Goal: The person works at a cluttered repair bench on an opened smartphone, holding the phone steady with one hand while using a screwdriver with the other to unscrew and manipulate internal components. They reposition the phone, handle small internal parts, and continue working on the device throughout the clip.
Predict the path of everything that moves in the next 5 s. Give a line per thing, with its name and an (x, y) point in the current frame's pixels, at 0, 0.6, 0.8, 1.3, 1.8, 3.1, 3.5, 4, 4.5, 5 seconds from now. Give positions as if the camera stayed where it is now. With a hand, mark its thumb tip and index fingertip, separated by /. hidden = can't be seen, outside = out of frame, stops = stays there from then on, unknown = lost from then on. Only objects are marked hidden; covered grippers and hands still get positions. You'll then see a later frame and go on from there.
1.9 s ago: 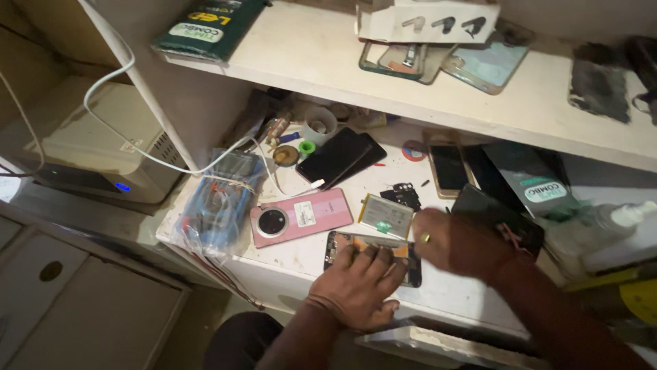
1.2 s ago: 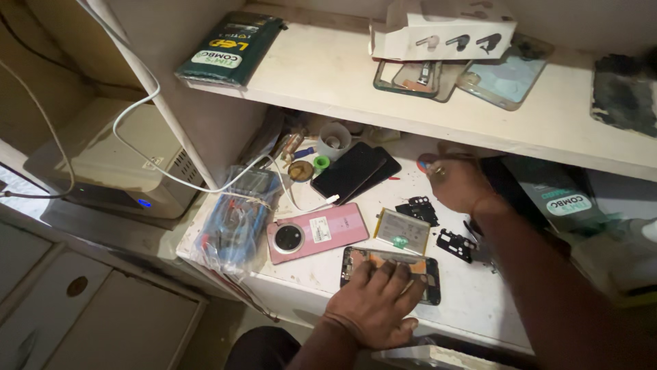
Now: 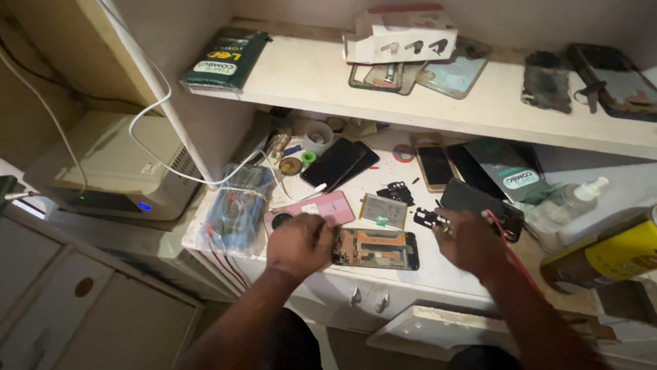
large black motherboard cover: (396, 193) (396, 193) (396, 193) (396, 193) (396, 193) (407, 189) (407, 186) (409, 177) (453, 226) hidden
left hand: (330, 227)/(322, 232) (331, 244)/(327, 232) (328, 246)/(325, 231) stops
right hand: (435, 230)/(438, 211) (439, 223)/(442, 218) (443, 219)/(441, 220) (446, 202)/(444, 202) (411, 203)/(398, 178) (426, 191)/(428, 186) (427, 201)/(427, 192) (420, 196)/(419, 192) (478, 221)/(479, 214) (395, 229)/(402, 204)

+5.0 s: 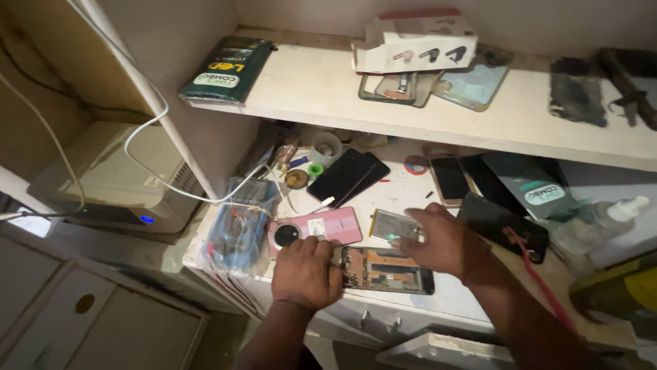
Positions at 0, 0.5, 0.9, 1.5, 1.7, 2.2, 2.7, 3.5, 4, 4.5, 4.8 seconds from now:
silver phone battery: (395, 227) (400, 219) (397, 262) (395, 271) (395, 271) (393, 272) (388, 276) (394, 280) (393, 280) stops
left hand: (334, 266)/(333, 248) (336, 267)/(335, 247) (349, 269)/(334, 248) stops
right hand: (407, 244)/(413, 217) (409, 223)/(415, 215) (408, 252)/(413, 247) (403, 260)/(404, 259) (404, 261)/(406, 257) (406, 275)/(404, 252) (399, 275)/(375, 257) (397, 270)/(368, 260) (394, 273)/(378, 270) (368, 279)/(368, 274) (394, 271)/(371, 262)

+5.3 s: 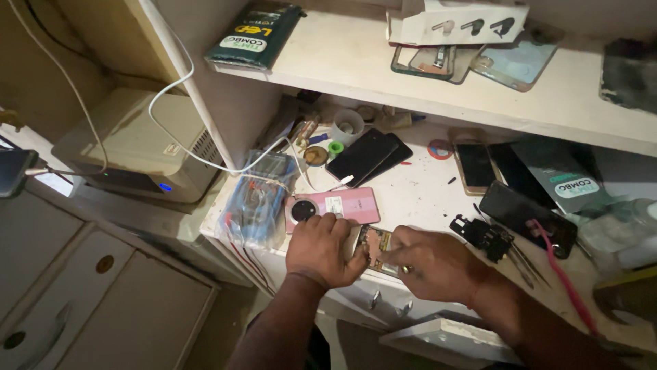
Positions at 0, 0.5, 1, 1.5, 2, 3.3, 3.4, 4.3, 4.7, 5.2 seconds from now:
opened smartphone: (390, 254) (388, 251) (385, 250) (412, 265) (412, 265) (412, 265) (412, 265) (412, 265) (405, 262) (406, 261)
silver phone battery: (395, 257) (404, 260) (412, 264) (421, 267) (421, 267) (421, 267) (421, 267) hidden hidden hidden
large black motherboard cover: (490, 239) (490, 239) (490, 239) (490, 237) (490, 236) (445, 258) (425, 263) (390, 254) (388, 255) (382, 250)
right hand: (403, 274)/(384, 262) (400, 275)/(382, 268) (384, 256)/(375, 248) (457, 255)/(457, 233) (480, 259)/(499, 244) (445, 241)/(429, 232) (426, 250)/(403, 247) (393, 273)/(396, 228) (389, 274)/(383, 235) (377, 272)/(386, 244)

